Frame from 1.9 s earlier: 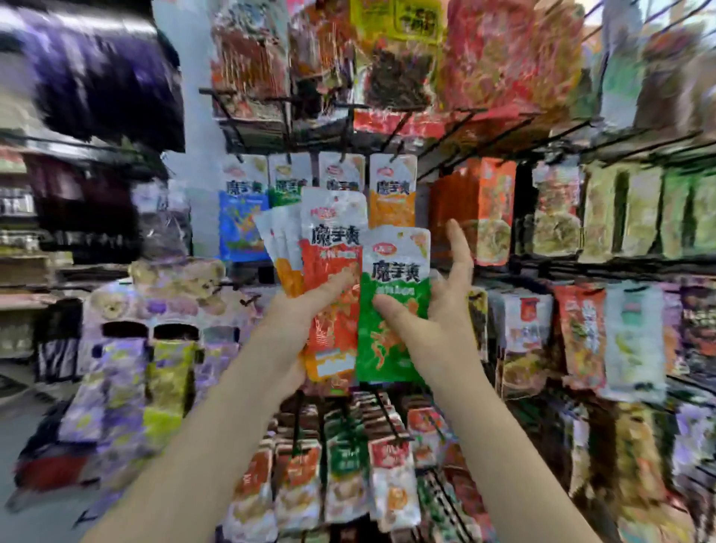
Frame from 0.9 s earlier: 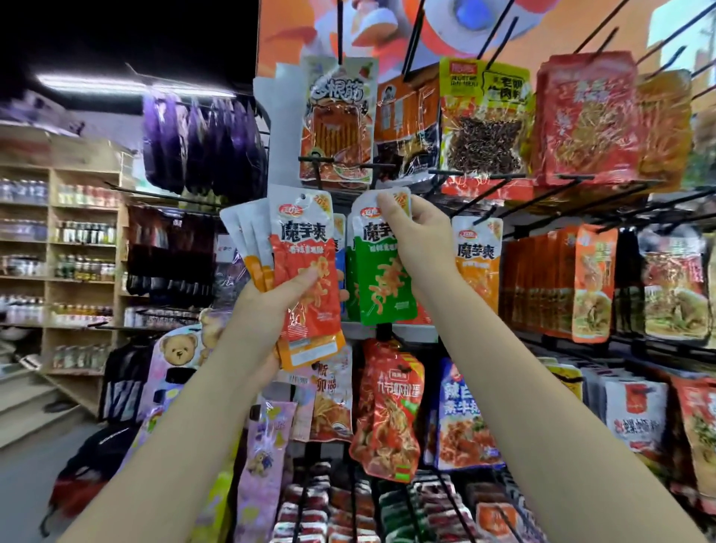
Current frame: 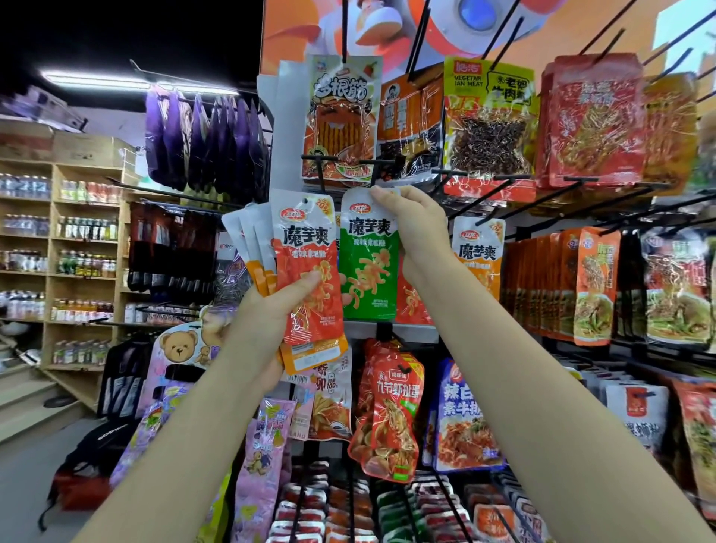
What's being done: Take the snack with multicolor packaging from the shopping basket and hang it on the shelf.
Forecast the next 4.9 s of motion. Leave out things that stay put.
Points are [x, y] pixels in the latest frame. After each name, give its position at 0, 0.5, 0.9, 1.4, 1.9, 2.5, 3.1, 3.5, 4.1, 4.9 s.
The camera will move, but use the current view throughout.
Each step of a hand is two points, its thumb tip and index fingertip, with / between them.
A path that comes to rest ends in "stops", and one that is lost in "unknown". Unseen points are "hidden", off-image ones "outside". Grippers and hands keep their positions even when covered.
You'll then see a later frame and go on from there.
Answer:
green konjac snack packet: [369, 255] [370, 264] [385, 268] stops
red konjac snack packet: [308, 268] [303, 270] [328, 271] [442, 272] [436, 262] [419, 263] [438, 262] stops
orange konjac snack packet: [304, 300] [299, 302] [297, 293] [353, 295] [369, 295] [373, 300] [401, 300] [423, 301] [475, 316] [514, 271]
orange konjac snack packet: [267, 265] [262, 266] [270, 270] [324, 271] [335, 267] [336, 275] [355, 274] [370, 286] [440, 270] [431, 277]
orange konjac snack packet: [253, 269] [246, 269] [254, 271] [313, 268] [323, 264] [327, 271] [338, 270] [344, 279] [417, 262] [410, 271]
left hand: [319, 275]/[326, 264] [314, 280]/[322, 267] [339, 290]/[334, 268] [369, 278]/[383, 287] [381, 274]/[395, 285] [382, 281]/[400, 290] [415, 291]/[406, 275] [411, 286]/[405, 283] [477, 282]/[479, 284] [451, 259]/[461, 271]
right hand: [364, 188]/[380, 208] [375, 224]/[402, 193] [384, 221]/[377, 264] [449, 221]/[448, 217] [435, 194]/[433, 228] [443, 211]/[446, 210] [433, 242]/[433, 265] [434, 259]/[430, 249] [479, 260]/[484, 271] [508, 198]/[503, 233]

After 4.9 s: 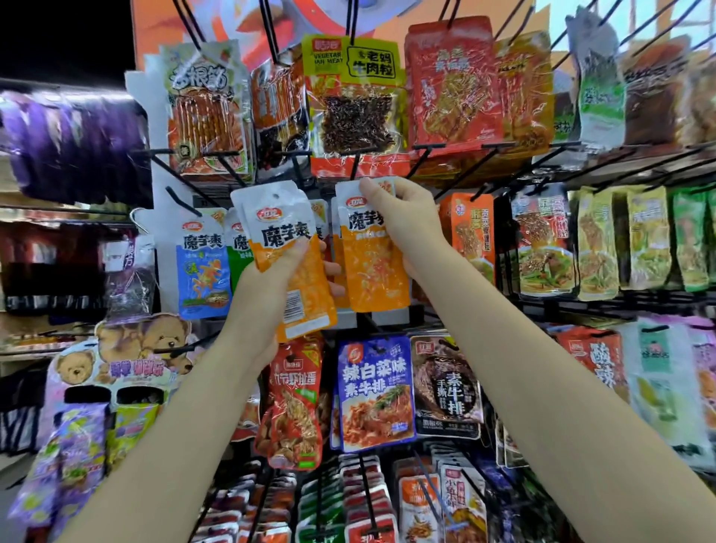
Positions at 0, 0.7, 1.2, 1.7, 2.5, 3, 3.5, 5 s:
orange konjac snack packet: [373, 245] [364, 246] [360, 256] [335, 254] [335, 254] hidden hidden hidden
orange konjac snack packet: [290, 262] [286, 273] [297, 277] [371, 268] [369, 261] [363, 242] [356, 251] hidden
orange konjac snack packet: [265, 259] [262, 271] [269, 270] [288, 265] [290, 269] [296, 272] [306, 280] [368, 245]
left hand: [305, 241]/[325, 252] [298, 252]/[321, 262] [300, 266]/[327, 271] [330, 266]/[326, 264] [301, 246]/[324, 267] [308, 251]/[321, 276] [320, 263]/[326, 275] [355, 175]/[361, 186]
right hand: [361, 173]/[367, 209] [363, 176]/[361, 196] [354, 248]/[361, 231] [369, 228]/[369, 224] [353, 193]/[356, 200] [358, 177]/[362, 196] [367, 207]/[379, 209] [363, 179]/[371, 197]

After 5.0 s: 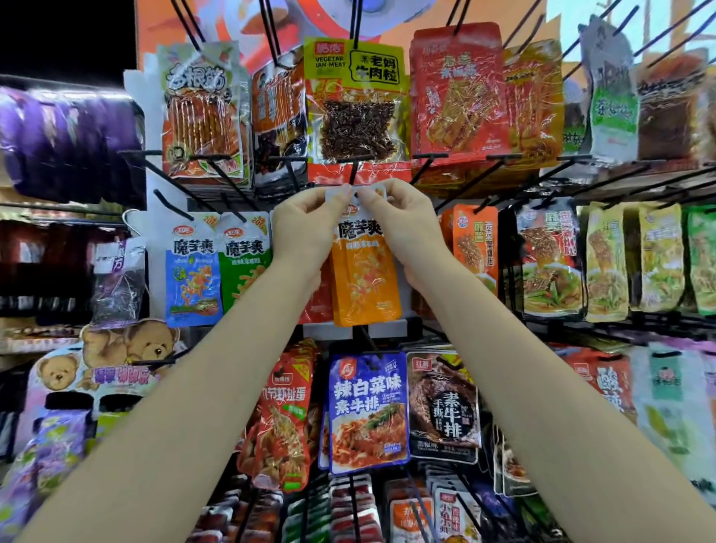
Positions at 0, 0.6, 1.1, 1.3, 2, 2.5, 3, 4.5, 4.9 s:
left hand: [353, 184]/[359, 195] [340, 228]/[330, 189] [330, 273]/[331, 235] [397, 300]/[399, 273] unknown
right hand: [361, 188]/[369, 208] [362, 230]/[376, 191] [367, 266]/[370, 231] [451, 322]/[446, 309] unknown

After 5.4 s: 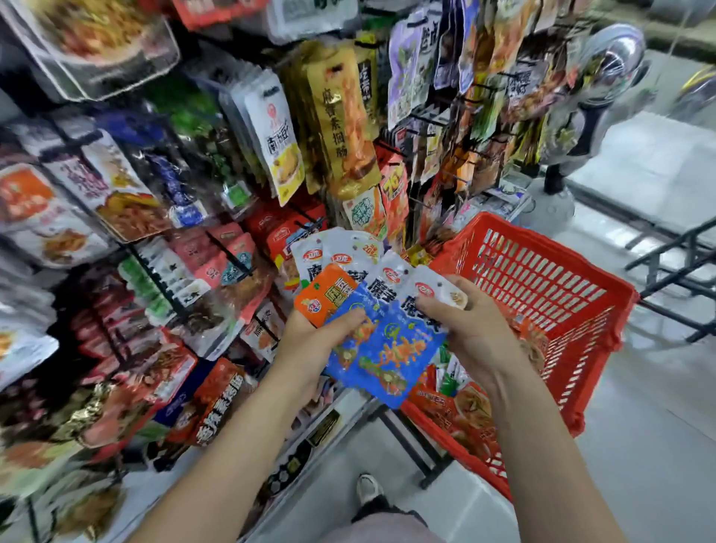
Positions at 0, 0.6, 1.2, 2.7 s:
blue konjac snack packet: [409, 336] outside hidden hidden
blue konjac snack packet: [361, 317] outside hidden hidden

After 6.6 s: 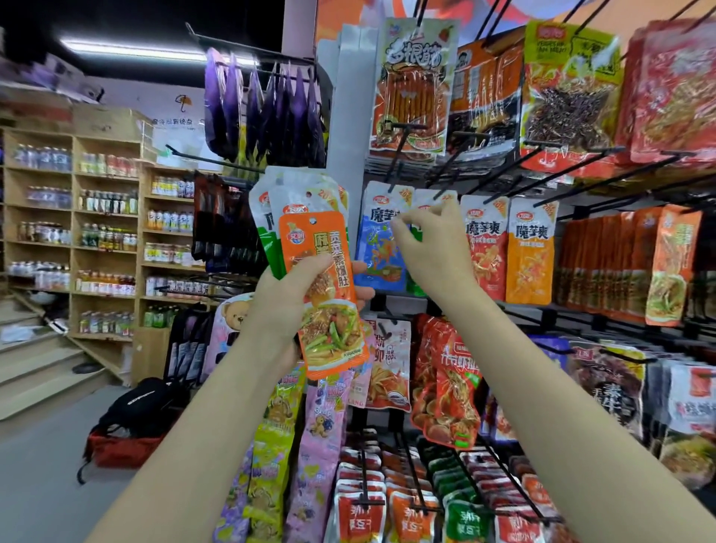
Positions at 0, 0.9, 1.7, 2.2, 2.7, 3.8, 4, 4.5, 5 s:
orange vegetable tripe snack packet: [324, 293] [631, 274] [696, 258] [654, 266] [664, 265] stops
green konjac snack packet: [311, 230] [534, 255] [648, 258] [647, 260] [642, 271] [454, 226] [450, 227] [441, 227] [446, 243]
green konjac snack packet: [285, 237] [514, 237] [631, 243] [632, 245] [617, 244] [382, 238] [386, 239] [384, 244] [400, 251]
green konjac snack packet: [272, 246] [502, 229] [622, 242] [624, 243] [589, 228] [343, 224] [346, 226] [344, 230] [356, 231]
left hand: [328, 250]/[328, 246] [613, 250]/[527, 241] [701, 274]/[663, 259] outside/[648, 270] [694, 231]/[551, 220] [400, 212]/[370, 221] [405, 218]/[381, 226] [389, 237]/[399, 242] [407, 246]/[401, 238]
right hand: [393, 218]/[395, 220] [640, 243]/[665, 210] [706, 236]/outside [686, 244]/[685, 222] [668, 236]/[654, 212] [457, 165]/[463, 179] [456, 167]/[465, 187] [463, 176]/[463, 174] [454, 220]/[451, 224]

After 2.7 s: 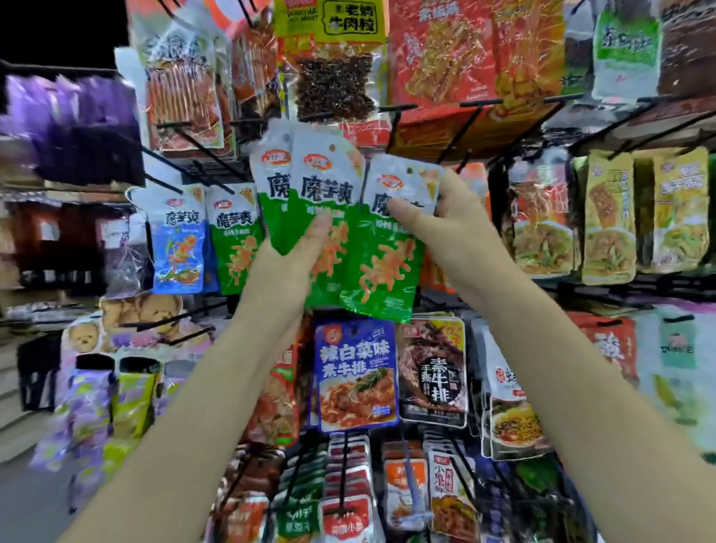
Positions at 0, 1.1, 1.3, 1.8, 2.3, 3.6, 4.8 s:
green konjac snack packet: [389, 238] [200, 221] [199, 222] [203, 223] [220, 238] [166, 255] [166, 255]
green konjac snack packet: [324, 216] [66, 248] [77, 248] [77, 253] [109, 257] [210, 220] [210, 228]
green konjac snack packet: [281, 204] [13, 240] [24, 241] [22, 245] [49, 244] [128, 269] [129, 263]
left hand: [322, 194]/[295, 199] [14, 222]/[93, 230] [49, 225]/[101, 234] [78, 245]/[97, 248] [104, 252]/[118, 243] [132, 257]/[162, 265] [125, 256]/[156, 272]
right hand: [381, 198]/[391, 174] [180, 158]/[188, 171] [181, 160]/[193, 179] [194, 168]/[209, 165] [206, 214]/[221, 218] [196, 151]/[207, 175] [180, 159]/[206, 196]

